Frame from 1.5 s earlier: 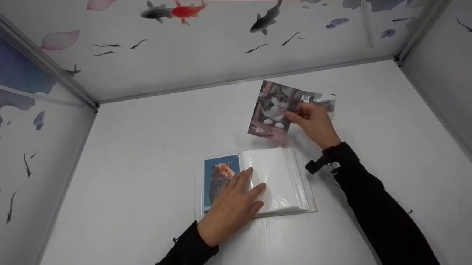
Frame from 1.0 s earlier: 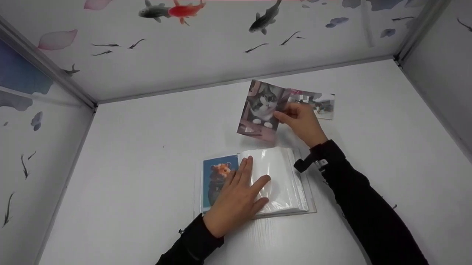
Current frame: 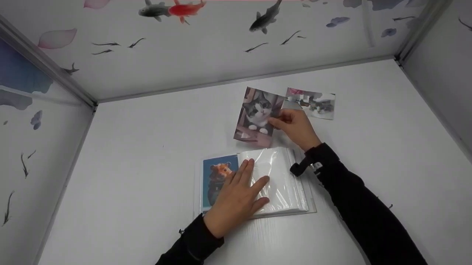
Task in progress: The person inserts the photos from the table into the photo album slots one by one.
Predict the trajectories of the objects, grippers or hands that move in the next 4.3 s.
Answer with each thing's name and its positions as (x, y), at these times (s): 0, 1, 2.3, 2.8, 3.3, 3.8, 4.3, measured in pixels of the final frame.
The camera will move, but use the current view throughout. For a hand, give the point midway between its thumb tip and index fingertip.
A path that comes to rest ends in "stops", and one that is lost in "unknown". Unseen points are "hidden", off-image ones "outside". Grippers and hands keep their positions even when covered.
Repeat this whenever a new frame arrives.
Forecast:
gray and white cat portrait photo: (259, 117) (261, 123) (264, 125) (263, 128) stops
right hand: (274, 122) (276, 127) (276, 132) stops

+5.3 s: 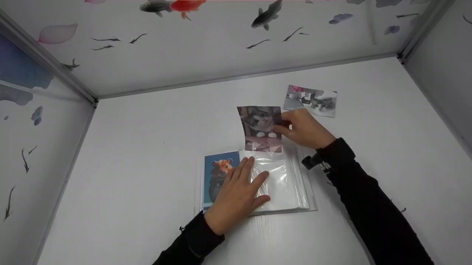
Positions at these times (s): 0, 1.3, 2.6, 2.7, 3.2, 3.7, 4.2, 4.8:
gray and white cat portrait photo: (262, 130) (260, 129) (263, 132) (264, 132) (264, 134) (264, 138) (263, 139) (263, 145)
left hand: (271, 185) (271, 186) (275, 189) (277, 193) unknown

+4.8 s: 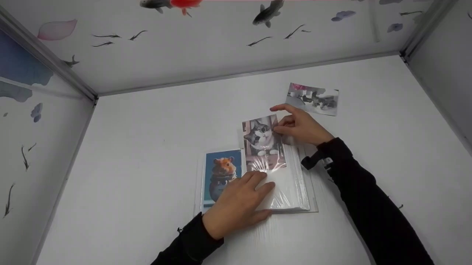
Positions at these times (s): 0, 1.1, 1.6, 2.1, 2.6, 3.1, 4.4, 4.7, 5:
gray and white cat portrait photo: (264, 144) (265, 150) (266, 156) (266, 160) (266, 161) (267, 167) (267, 172) (267, 175) (267, 176)
right hand: (276, 123) (273, 128) (273, 134) (272, 138) (272, 139) (272, 142) (271, 144) stops

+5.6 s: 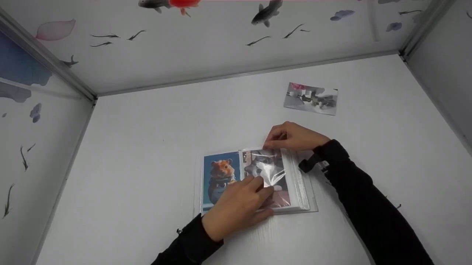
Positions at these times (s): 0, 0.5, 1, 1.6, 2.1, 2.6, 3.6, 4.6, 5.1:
gray and white cat portrait photo: (265, 178) (266, 177) (263, 176) (260, 175) (248, 169) hidden hidden hidden hidden
left hand: (276, 201) (278, 199) (286, 198) (283, 202) (247, 181) (214, 192) (206, 205) (253, 201) (260, 199)
right hand: (269, 148) (272, 138) (274, 134) (274, 133) (274, 133) (274, 133) (274, 135) (274, 134) (276, 131)

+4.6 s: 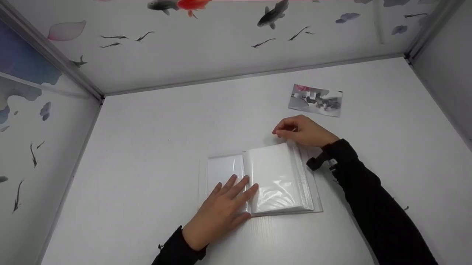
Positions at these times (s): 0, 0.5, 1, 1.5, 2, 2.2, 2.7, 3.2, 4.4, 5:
gray photo with pink flowers: (316, 100) (316, 100) (316, 100) (315, 99) (314, 100) (313, 103) (319, 110) (319, 108) (302, 100) (284, 108)
photo album with clear sleeves: (258, 182) (265, 180) (266, 180) (266, 180) (266, 180) (266, 180) (266, 180) (266, 180) (274, 181) (281, 184)
right hand: (279, 135) (281, 132) (301, 110) (314, 97) (319, 100) (319, 102) (325, 113) (327, 109) (314, 111) (298, 121)

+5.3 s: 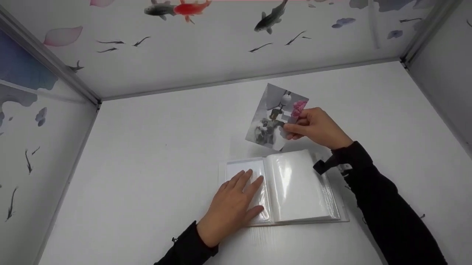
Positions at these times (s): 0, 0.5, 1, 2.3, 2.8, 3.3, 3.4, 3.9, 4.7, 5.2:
gray photo with pink flowers: (277, 118) (263, 116) (252, 125) (249, 131) (248, 130) (245, 130) (245, 130) (249, 129) (252, 129) (251, 133)
right hand: (290, 130) (277, 126) (265, 134) (263, 139) (262, 137) (259, 139) (259, 139) (263, 137) (266, 137) (266, 140)

